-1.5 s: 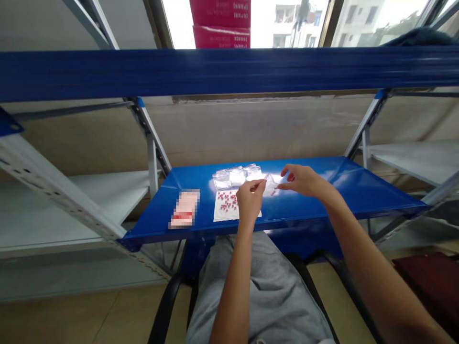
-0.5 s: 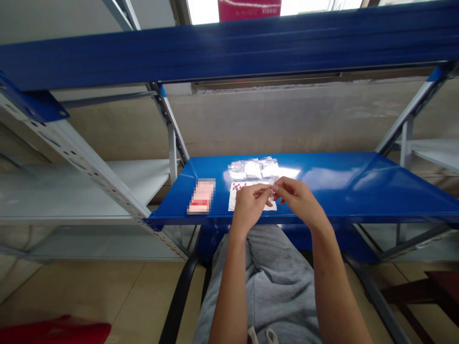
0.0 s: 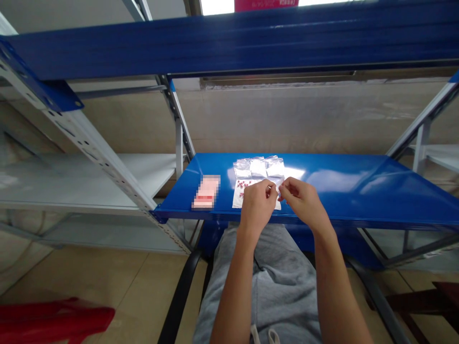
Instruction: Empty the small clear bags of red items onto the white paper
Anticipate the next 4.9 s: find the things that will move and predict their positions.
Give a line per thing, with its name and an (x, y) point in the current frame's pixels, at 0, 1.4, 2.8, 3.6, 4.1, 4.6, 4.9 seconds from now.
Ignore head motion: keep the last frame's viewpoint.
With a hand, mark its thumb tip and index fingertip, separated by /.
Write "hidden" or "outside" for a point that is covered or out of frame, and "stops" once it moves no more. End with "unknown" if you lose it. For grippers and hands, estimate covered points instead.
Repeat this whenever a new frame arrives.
small clear zip bag: (278, 192) (274, 190) (268, 192) (265, 189) stops
left hand: (274, 187)/(279, 192) (267, 188)/(270, 189) (257, 192)/(260, 182) (257, 195)/(258, 192) (256, 197)/(257, 198) stops
right hand: (279, 188)/(282, 196) (281, 192)/(287, 200) (279, 187)/(280, 186) (273, 179)/(268, 183) (270, 181)/(265, 185) (271, 183)/(265, 185) (271, 183)/(265, 181)

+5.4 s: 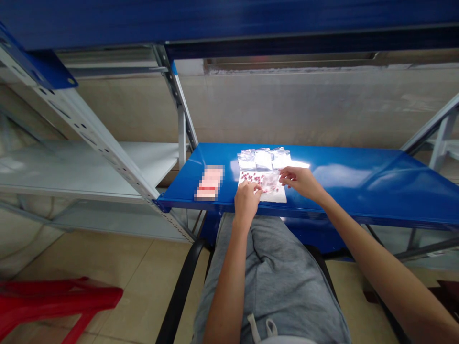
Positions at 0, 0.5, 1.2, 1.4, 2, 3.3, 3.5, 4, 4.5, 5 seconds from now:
small clear zip bag: (270, 181) (270, 181) (270, 181) (271, 182) (271, 183) (268, 178) (260, 174) (249, 171) (253, 173) (282, 182)
left hand: (261, 191)/(262, 190) (261, 190)/(261, 191) (261, 190)/(262, 191) (262, 190)/(262, 190) (263, 190)/(263, 189) (260, 187)/(261, 187) (254, 183)/(254, 184) (244, 182)/(244, 183) (250, 183)/(249, 186) (265, 181)/(268, 180)
right hand: (281, 180)/(279, 177) (279, 171)/(279, 173) (282, 172)/(280, 176) (280, 180)/(280, 181) (278, 189)/(279, 187) (277, 192)/(282, 202) (269, 178)/(275, 188) (268, 170)/(273, 180) (277, 184)/(277, 183) (293, 172)/(291, 181)

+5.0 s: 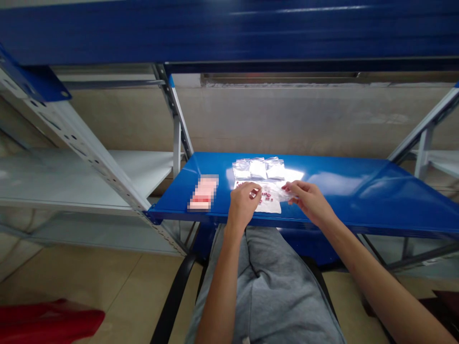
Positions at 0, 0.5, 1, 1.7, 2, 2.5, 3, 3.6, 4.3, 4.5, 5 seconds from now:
small clear zip bag: (276, 192) (276, 167) stops
left hand: (260, 191)/(263, 190) (271, 163)/(271, 159) (264, 161)/(267, 159) (229, 187)/(232, 188) (231, 189)/(234, 189) (232, 181)/(236, 178) (231, 178)/(235, 176) (234, 178)/(235, 183) (234, 180)/(234, 185) (233, 179)/(234, 183) (235, 173)/(233, 175)
right hand: (287, 182)/(285, 190) (282, 166)/(281, 164) (282, 166)/(281, 163) (304, 190)/(301, 189) stops

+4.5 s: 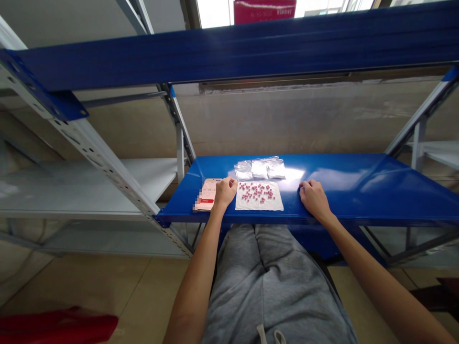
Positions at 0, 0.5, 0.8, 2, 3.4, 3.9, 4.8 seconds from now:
small clear zip bag: (244, 170) (244, 170) (243, 169) (267, 187) (262, 193) (254, 194) (264, 195)
left hand: (236, 180)/(236, 184) (237, 174)/(236, 177) (238, 170)/(237, 172) (269, 188)/(270, 189) (269, 197)/(264, 179) (263, 201)/(255, 184) (278, 204)/(270, 182)
right hand: (301, 188)/(300, 187) (301, 188)/(299, 187) (301, 187)/(299, 186) (276, 169)/(274, 178) (275, 184)/(272, 187) (276, 198)/(274, 198) (270, 188)/(266, 193)

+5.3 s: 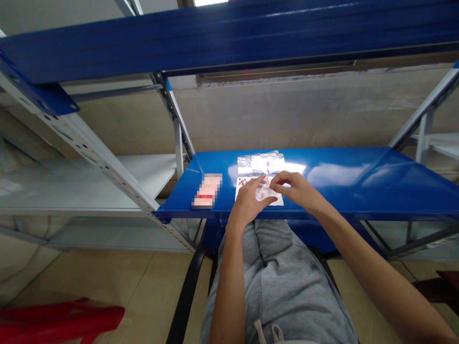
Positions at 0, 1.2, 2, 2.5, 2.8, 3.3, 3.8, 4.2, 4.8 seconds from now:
small clear zip bag: (263, 190) (256, 190) (250, 190) (254, 193) (260, 194) (258, 192) (256, 190) (259, 192) (250, 190)
left hand: (277, 198)/(268, 175) (264, 193)/(260, 177) (262, 195)/(255, 178) (266, 200)/(259, 180) (273, 201)/(268, 184) (272, 198)/(265, 180) (270, 197)/(261, 174) (271, 197)/(265, 178) (260, 195)/(252, 179)
right hand: (272, 186)/(272, 190) (267, 186)/(265, 188) (272, 191)/(270, 192) (270, 185)/(270, 188) (265, 186)/(263, 189) (265, 193)/(265, 197) (266, 191)/(266, 195) (263, 193)/(263, 197) (271, 191)/(268, 192)

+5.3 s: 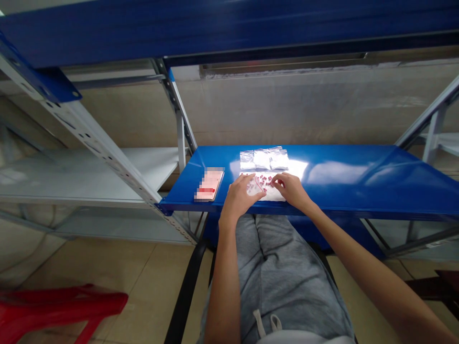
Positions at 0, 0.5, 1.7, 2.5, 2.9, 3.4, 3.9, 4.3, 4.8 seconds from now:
right hand: (274, 183)/(271, 184) (270, 179)/(267, 181) (268, 189)/(264, 191) (269, 181)/(268, 184) (268, 183)/(265, 184) (270, 192)/(268, 194) (265, 182)/(266, 186) (266, 183)/(264, 185) (264, 191)/(261, 192)

